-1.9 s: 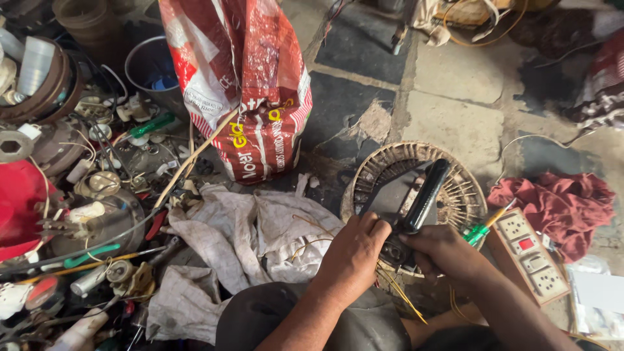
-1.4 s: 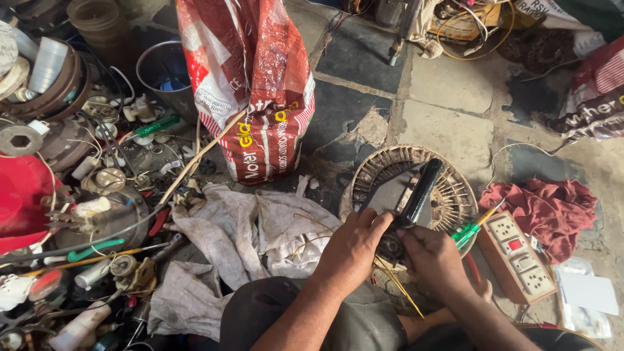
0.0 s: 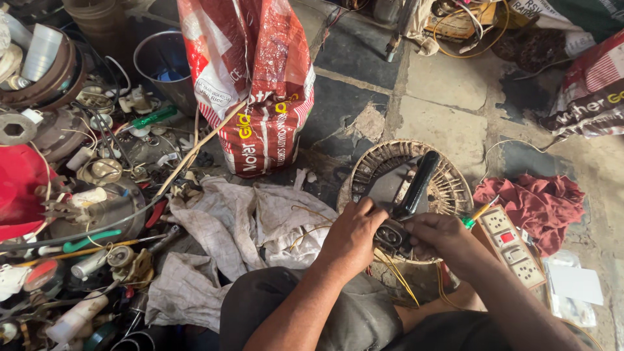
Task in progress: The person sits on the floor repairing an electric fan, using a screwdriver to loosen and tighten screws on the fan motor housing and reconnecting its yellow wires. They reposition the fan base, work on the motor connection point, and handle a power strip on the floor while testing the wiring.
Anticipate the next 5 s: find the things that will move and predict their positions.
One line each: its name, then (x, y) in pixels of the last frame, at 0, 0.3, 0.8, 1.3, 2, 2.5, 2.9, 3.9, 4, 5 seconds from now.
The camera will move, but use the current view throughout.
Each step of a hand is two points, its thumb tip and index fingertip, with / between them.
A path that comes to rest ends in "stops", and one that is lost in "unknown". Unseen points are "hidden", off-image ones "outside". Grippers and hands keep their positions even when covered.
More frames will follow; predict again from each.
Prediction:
electric iron with black handle: (402, 203) (400, 201) (398, 203) (402, 204) (396, 201) (395, 198) (396, 194) (394, 192) (393, 191) (397, 199)
left hand: (365, 234)/(383, 218) (366, 232)/(385, 218) (367, 234)/(385, 220) (368, 238)/(386, 217) (361, 233)/(382, 213) (368, 233)/(379, 219) (369, 237)/(378, 210) (377, 239)/(362, 212) (379, 240)/(362, 213) (365, 228)/(360, 210)
right hand: (413, 226)/(405, 228) (406, 227)/(403, 228) (400, 227)/(404, 227) (401, 229)/(398, 217) (400, 228)/(398, 222) (391, 249)/(390, 227) (386, 241)/(391, 220) (384, 235)/(389, 215) (386, 234)/(390, 215) outside

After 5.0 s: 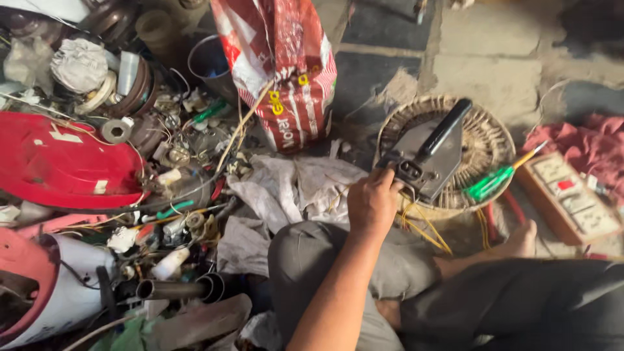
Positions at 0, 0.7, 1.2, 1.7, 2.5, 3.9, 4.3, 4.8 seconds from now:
left hand: (399, 185)/(392, 168) (397, 185)/(390, 164) (398, 186)/(391, 164) (402, 186)/(392, 163) (412, 185)/(393, 166) (414, 185)/(395, 167) (411, 186)/(394, 163) (404, 190)/(393, 169)
right hand: (392, 326)/(374, 308) (432, 208)/(440, 192) (420, 200)/(421, 194) (425, 207)/(423, 194) (425, 203)/(429, 198) (419, 226)/(422, 204) (417, 220)/(419, 200) (417, 220)/(416, 201)

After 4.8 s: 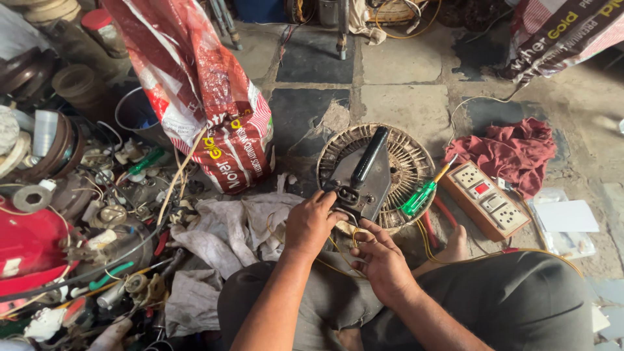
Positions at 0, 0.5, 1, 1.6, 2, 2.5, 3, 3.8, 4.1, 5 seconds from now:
green-handled screwdriver with yellow shaft: (427, 188) (427, 188) (426, 190) (400, 273) (398, 271) (394, 263) (386, 261) (372, 274) (372, 265) (402, 232)
left hand: (348, 215)/(335, 197) (368, 214)/(350, 203) (362, 218)/(348, 206) (363, 207)/(349, 201) (363, 206)/(347, 206) (362, 206)/(351, 189) (365, 203)/(354, 191) (367, 202)/(353, 190) (371, 200)/(357, 187) (366, 215)/(356, 189)
right hand: (365, 242)/(362, 223) (385, 245)/(384, 230) (424, 185)/(447, 173) (396, 279)/(396, 254) (388, 251)/(386, 229) (384, 251)/(383, 229) (378, 256)/(374, 234) (369, 264)/(363, 245) (368, 252)/(367, 234) (393, 219)/(393, 205)

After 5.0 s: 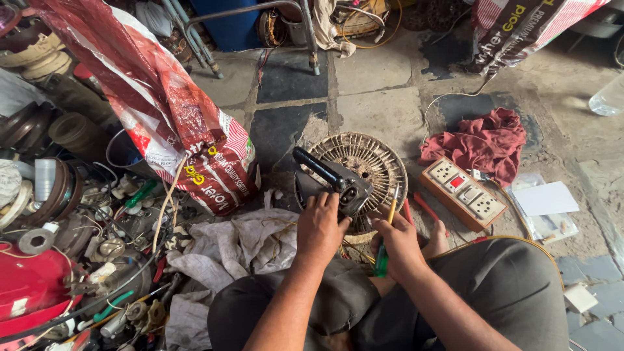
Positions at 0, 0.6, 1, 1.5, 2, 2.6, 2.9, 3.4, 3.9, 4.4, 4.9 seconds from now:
electric iron with black handle: (330, 182) (328, 187) (329, 187) (328, 187) (330, 185) (331, 185) (332, 186) (324, 191) (318, 190) (326, 190) (328, 192)
green-handled screwdriver with yellow shaft: (387, 234) (379, 228) (377, 230) (394, 208) (388, 203) (392, 199) (392, 200) (382, 209) (363, 280) stops
left hand: (349, 221)/(336, 198) (347, 224)/(332, 198) (344, 224)/(332, 201) (344, 223)/(333, 205) (348, 221)/(338, 201) (351, 224)/(338, 201) (350, 226)/(338, 204) (342, 229)/(328, 209) (333, 228)/(321, 211) (343, 225)/(326, 210) (351, 230)/(335, 213)
right hand: (377, 222)/(377, 209) (372, 212)/(375, 204) (364, 214)/(365, 208) (374, 196)/(375, 198) (363, 198)/(368, 203) (366, 196)/(373, 197) (367, 197)/(372, 196) (354, 201)/(366, 198) (566, 252)/(564, 234) (560, 286)/(545, 272) (545, 217)/(546, 211)

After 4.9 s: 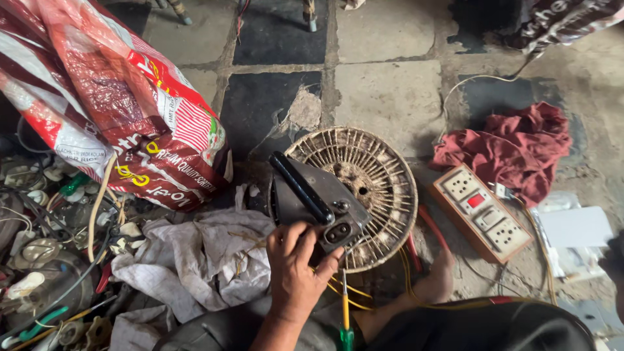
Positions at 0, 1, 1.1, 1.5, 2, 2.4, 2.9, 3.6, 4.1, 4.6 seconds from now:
electric iron with black handle: (314, 200) (315, 214) (316, 212) (311, 212) (318, 205) (317, 197) (331, 188) (329, 184) (327, 187) (324, 187)
left hand: (338, 251)/(321, 229) (342, 269)/(320, 241) (340, 270)/(319, 241) (335, 271)/(315, 240) (338, 259)/(320, 234) (358, 241)/(331, 219) (359, 230)/(346, 212) stops
right hand: (574, 246)/(574, 238) (372, 254)/(366, 245) (367, 253)/(363, 245) (365, 250)/(365, 243) (369, 238)/(370, 229) (388, 262)/(390, 253) (371, 229)/(378, 222) (367, 227)/(375, 221) (361, 230)/(373, 230) (358, 227)/(367, 222)

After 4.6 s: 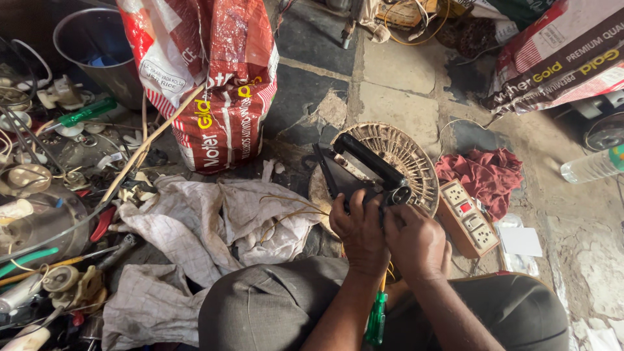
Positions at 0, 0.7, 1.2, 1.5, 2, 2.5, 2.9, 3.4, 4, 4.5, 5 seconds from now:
green-handled screwdriver with yellow shaft: (379, 294) (379, 294) (379, 294) (379, 294) (379, 294) (379, 294) (379, 294) (379, 294) (376, 296) (498, 217) (453, 210)
left hand: (385, 215)/(377, 195) (384, 216)/(377, 197) (399, 214)/(377, 198) (393, 220)/(378, 200) stops
right hand: (387, 210)/(393, 208) (388, 216)/(392, 210) (403, 227)/(406, 223) (395, 225)/(401, 221) (391, 217)/(395, 219) (389, 217)/(395, 214) (388, 214)/(395, 213) (387, 214)/(392, 216) (389, 332)/(369, 310) (500, 235)/(563, 198) (458, 226)/(482, 204)

